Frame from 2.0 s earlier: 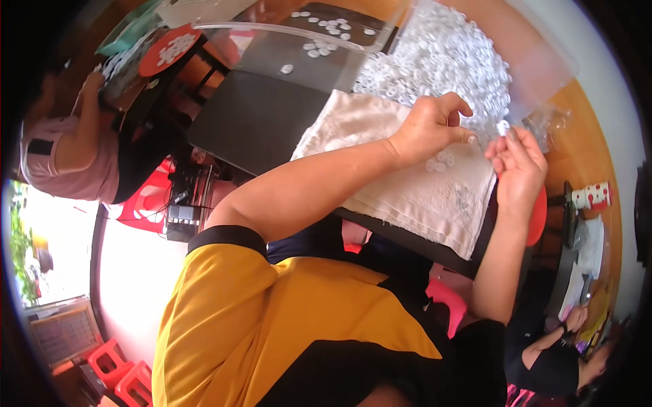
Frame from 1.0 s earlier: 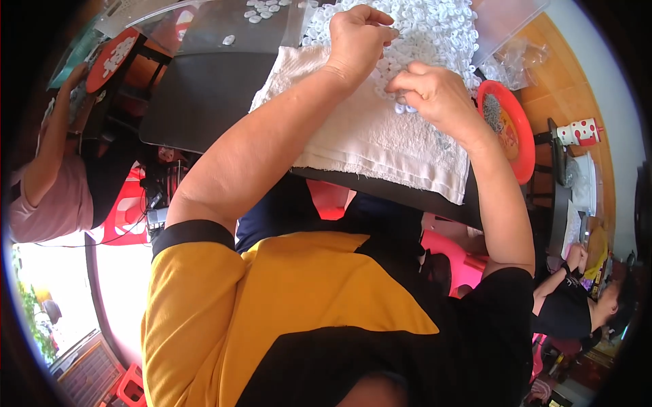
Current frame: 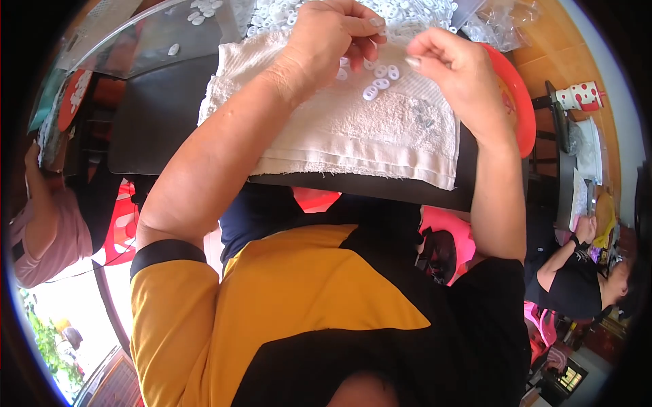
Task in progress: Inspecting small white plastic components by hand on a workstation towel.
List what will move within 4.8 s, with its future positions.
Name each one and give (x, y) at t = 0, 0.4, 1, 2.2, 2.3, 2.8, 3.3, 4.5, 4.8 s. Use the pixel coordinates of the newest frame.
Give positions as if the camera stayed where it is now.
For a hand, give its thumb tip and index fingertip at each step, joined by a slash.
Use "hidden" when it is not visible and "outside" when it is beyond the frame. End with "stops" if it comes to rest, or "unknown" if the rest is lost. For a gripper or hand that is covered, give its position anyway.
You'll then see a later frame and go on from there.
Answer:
right hand: (417, 53)/(415, 52) (434, 106)/(433, 103) (436, 101)/(429, 95) (432, 78)/(428, 73) (430, 79)/(426, 74) (442, 74)/(437, 65) (437, 76)/(428, 70) (404, 21)/(393, 11) (406, 22)/(395, 8)

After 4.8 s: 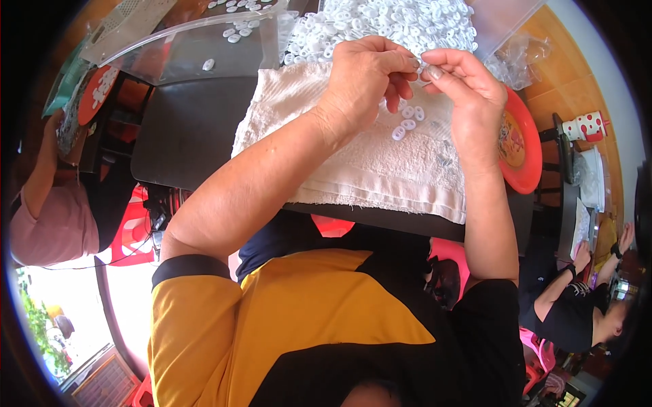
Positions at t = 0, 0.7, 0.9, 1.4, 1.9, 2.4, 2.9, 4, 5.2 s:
left hand: (411, 57)/(411, 63) (418, 69)/(414, 71) (419, 69)/(416, 71) (416, 67)/(412, 66) (416, 69)/(413, 69) (416, 68)/(413, 72) (418, 73)/(416, 76) (412, 68)/(412, 70) (390, 45)/(391, 45)
right hand: (436, 69)/(427, 54) (440, 70)/(435, 58) (438, 71)/(435, 58) (434, 67)/(431, 54) (433, 70)/(433, 72) (431, 71)/(431, 73) (434, 72)/(433, 80) (424, 68)/(420, 75) (401, 137)/(399, 132)

